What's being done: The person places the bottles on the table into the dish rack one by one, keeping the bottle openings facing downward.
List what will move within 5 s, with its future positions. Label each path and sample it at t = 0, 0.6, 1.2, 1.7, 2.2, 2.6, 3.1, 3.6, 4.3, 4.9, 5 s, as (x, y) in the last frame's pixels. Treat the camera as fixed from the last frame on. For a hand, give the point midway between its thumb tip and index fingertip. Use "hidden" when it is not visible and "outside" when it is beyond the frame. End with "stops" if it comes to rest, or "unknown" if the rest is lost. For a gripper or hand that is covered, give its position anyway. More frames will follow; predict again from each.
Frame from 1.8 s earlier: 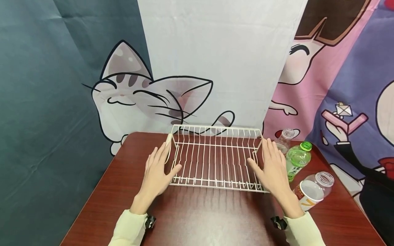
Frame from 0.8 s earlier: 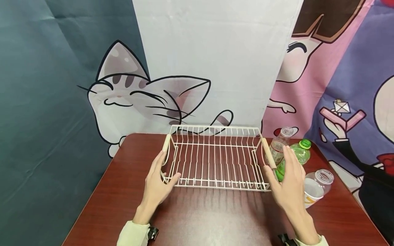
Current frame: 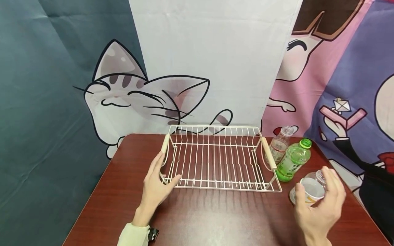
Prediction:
clear bottle with white and yellow label: (310, 189) (310, 189) (310, 188) (310, 188) (313, 186) (318, 181) (319, 176) (310, 173) (291, 166) (277, 162) (274, 161)
right hand: (316, 177) (327, 186) (312, 191) (311, 192) (310, 188) (314, 183) (314, 177) (309, 174) (294, 168) (282, 163) (280, 162)

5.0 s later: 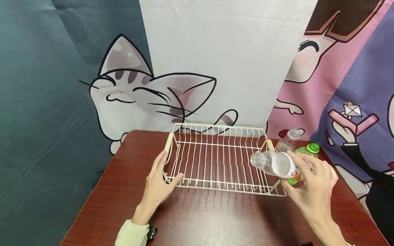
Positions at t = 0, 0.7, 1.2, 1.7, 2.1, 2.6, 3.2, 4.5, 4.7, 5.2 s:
clear bottle with white and yellow label: (281, 165) (262, 163) (251, 165) (243, 167) (236, 170) (235, 171) (233, 171) (230, 162) stops
left hand: (174, 163) (174, 159) (193, 157) (214, 162) (223, 168) (226, 171) (225, 172) (215, 170) stops
right hand: (286, 166) (268, 165) (257, 166) (249, 168) (242, 170) (240, 170) (240, 171) (264, 153) (263, 151) (256, 150)

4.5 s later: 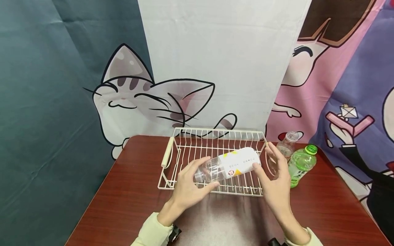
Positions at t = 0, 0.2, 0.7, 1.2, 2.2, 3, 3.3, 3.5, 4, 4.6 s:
clear bottle with white and yellow label: (229, 165) (229, 164) (230, 166) (230, 166) (235, 165) (235, 164) (234, 163) (231, 160) (226, 148) (216, 131)
left hand: (214, 172) (215, 171) (216, 173) (216, 174) (168, 168) (172, 172) stops
right hand: (262, 155) (261, 153) (255, 152) (254, 152) (259, 153) (258, 153) (257, 151) (253, 147) (246, 133) (233, 110)

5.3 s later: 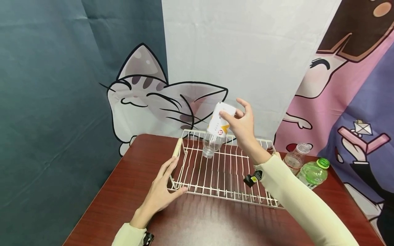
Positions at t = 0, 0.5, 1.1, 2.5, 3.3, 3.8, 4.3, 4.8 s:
clear bottle with white and yellow label: (217, 129) (212, 128) (204, 128) (197, 140) (194, 145) stops
right hand: (229, 105) (222, 104) (209, 104) (200, 119) (196, 125) stops

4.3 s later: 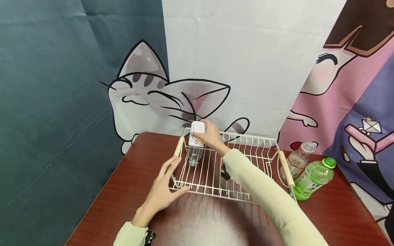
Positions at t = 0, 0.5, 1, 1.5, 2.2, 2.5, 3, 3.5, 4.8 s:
right hand: (195, 127) (195, 125) (200, 115) (203, 104) (234, 114) (241, 120) (265, 124) (308, 132) (336, 158)

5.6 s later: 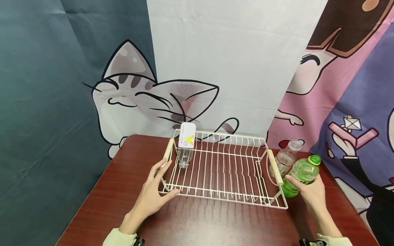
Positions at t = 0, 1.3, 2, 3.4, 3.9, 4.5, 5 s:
green plastic bottle: (301, 176) (319, 173) (306, 166) (262, 175) (247, 179) (244, 183) (238, 177)
left hand: (175, 176) (175, 176) (174, 175) (207, 173) (222, 178) (227, 182) (219, 177)
right hand: (295, 173) (308, 169) (299, 167) (253, 168) (239, 172) (235, 176) (230, 176)

